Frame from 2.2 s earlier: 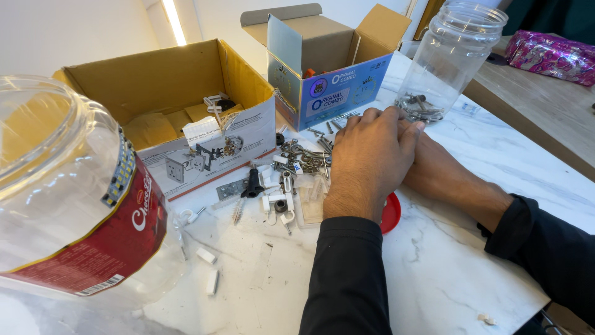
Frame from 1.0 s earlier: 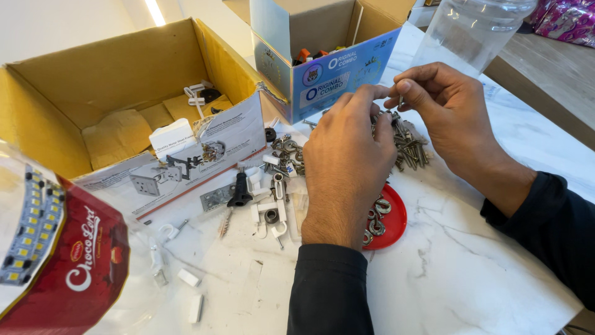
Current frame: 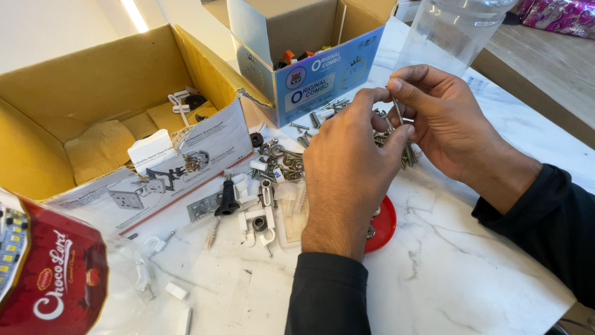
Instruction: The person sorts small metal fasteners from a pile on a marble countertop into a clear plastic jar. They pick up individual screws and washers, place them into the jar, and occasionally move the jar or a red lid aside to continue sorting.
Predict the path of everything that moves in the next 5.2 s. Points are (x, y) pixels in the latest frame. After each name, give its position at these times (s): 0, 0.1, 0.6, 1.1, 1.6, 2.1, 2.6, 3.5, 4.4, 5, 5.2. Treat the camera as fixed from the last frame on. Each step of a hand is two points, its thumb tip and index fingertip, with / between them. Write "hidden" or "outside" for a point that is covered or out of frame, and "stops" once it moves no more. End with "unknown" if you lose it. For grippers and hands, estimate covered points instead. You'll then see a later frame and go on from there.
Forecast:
long silver screw: (397, 108) (398, 106) (385, 86) (394, 83) (402, 75) outside outside outside hidden hidden hidden
left hand: (407, 131)/(384, 102) (404, 127)/(387, 95) (369, 89)/(371, 77) (385, 94)/(381, 75) (395, 85)/(392, 72) (467, 22)/(466, 4) (513, 8)/outside (509, 13)/outside (363, 112)/(354, 69) (303, 175)/(304, 159) (301, 169)/(302, 158)
right hand: (400, 82)/(394, 85) (400, 82)/(394, 81) (406, 79)/(408, 83) (409, 83)/(412, 77) (418, 74)/(414, 70) (469, 6)/outside outside outside (373, 52)/(374, 47) (318, 139)/(303, 127) (322, 144)/(306, 128)

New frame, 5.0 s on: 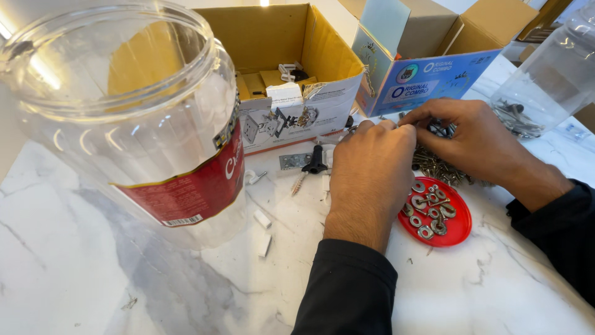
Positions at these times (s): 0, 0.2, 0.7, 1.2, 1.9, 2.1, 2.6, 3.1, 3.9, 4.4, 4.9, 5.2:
small dark screw: hidden hidden hidden hidden hidden hidden hidden (416, 111) (562, 53) outside hidden hidden
left hand: (396, 160)/(401, 147) (396, 154)/(400, 145) (393, 152)/(397, 139) (394, 153)/(400, 139) (394, 146)/(400, 135) (392, 149)/(396, 140) (380, 141)/(388, 123) (404, 134)/(402, 103) (504, 122)/(493, 71) (586, 140)/(593, 86) (548, 154)/(550, 125) (519, 141)/(522, 123)
right hand: (415, 135)/(404, 120) (416, 140)/(405, 122) (416, 145)/(407, 124) (414, 147)/(407, 127) (415, 149)/(406, 122) (413, 147)/(406, 125) (411, 151)/(401, 125) (425, 120)/(421, 101) (495, 75)/(503, 58) outside outside outside

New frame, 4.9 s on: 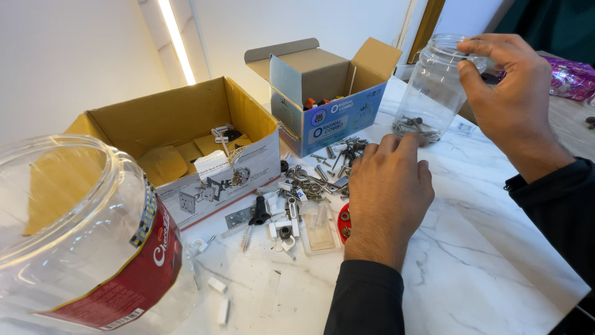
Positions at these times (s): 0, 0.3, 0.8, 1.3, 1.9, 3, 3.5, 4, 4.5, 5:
short silver flat-head screw: hidden hidden hidden hidden hidden (332, 153) (338, 153) (335, 153) (333, 144) (317, 129)
left hand: (424, 165)/(418, 143) (399, 162)/(398, 146) (370, 161)/(369, 154) (321, 193)/(320, 184) (306, 187)/(310, 184) (334, 166)/(326, 147) (336, 156)/(332, 152) (327, 157)/(331, 149) (327, 152)/(323, 152) (315, 140)/(315, 130)
right hand: (462, 65)/(461, 49) (456, 74)/(459, 57) (457, 91)/(456, 77) (334, 175)/(324, 161) (331, 188)/(319, 172) (341, 151)/(328, 133) (348, 144)/(334, 126) (348, 146)/(338, 132) (343, 144)/(332, 135) (344, 132)/(334, 123)

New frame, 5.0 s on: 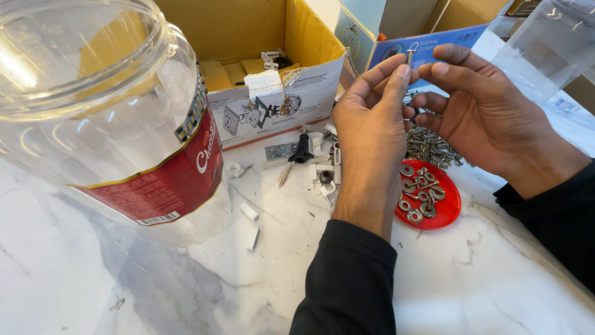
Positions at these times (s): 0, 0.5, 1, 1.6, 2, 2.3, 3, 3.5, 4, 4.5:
short silver flat-head screw: (410, 59) (438, 59) (485, 27) (454, 65) hidden hidden hidden hidden hidden hidden
left hand: (405, 72)/(405, 61) (429, 66)/(421, 63) (433, 73)/(422, 68) (451, 75)/(445, 75) (501, 94)/(495, 87) (502, 101)/(497, 95) (492, 106)/(487, 103) (411, 132)/(414, 128) (402, 145)/(407, 137) (404, 141)/(408, 136)
right hand: (444, 68)/(434, 55) (447, 65)/(446, 48) (492, 29)/(500, 26) (458, 66)/(457, 55) outside outside outside (455, 120)/(444, 91) (432, 137)/(416, 118) (432, 137)/(417, 121)

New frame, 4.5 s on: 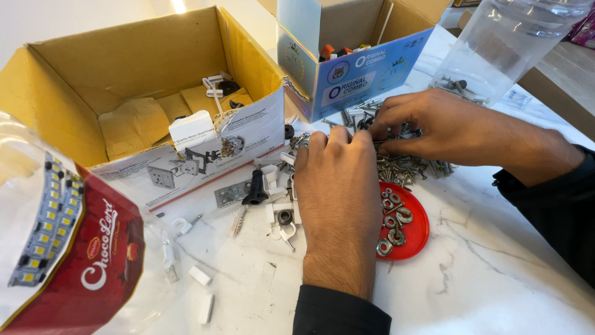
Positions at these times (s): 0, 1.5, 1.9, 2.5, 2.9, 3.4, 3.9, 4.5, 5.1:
long brass-coloured screw: hidden hidden (514, 35) outside outside outside outside outside outside
left hand: (355, 166)/(359, 158) (402, 112)/(390, 91) (458, 93)/(427, 65) outside outside outside outside (592, 14)/outside outside
right hand: (383, 156)/(366, 139) (402, 128)/(388, 99) (511, 50)/outside outside outside outside outside outside outside

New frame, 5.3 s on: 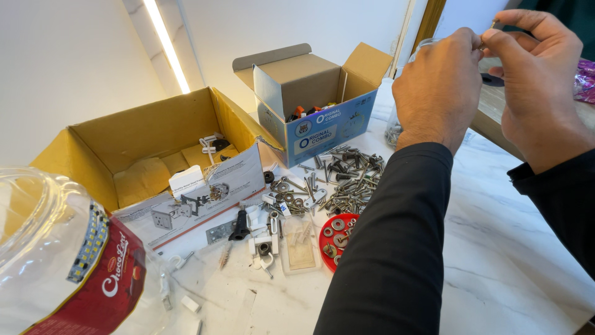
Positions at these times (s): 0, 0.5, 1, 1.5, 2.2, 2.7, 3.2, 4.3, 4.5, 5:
left hand: (478, 48)/(473, 49) (473, 48)/(473, 38) (472, 62)/(470, 46) (470, 78)/(465, 54) (354, 155)/(353, 147) (317, 198)/(323, 190) (317, 195)/(321, 188) (325, 168)/(316, 151) (324, 169)/(318, 152) (323, 166)/(312, 148)
right hand: (488, 35)/(499, 20) (484, 38)/(507, 18) (476, 41)/(494, 29) (480, 51)/(478, 44) (355, 124)/(354, 115) (329, 176)/(317, 164) (329, 176)/(318, 164) (331, 157)/(326, 152) (331, 158)/(325, 150) (333, 150)/(327, 144)

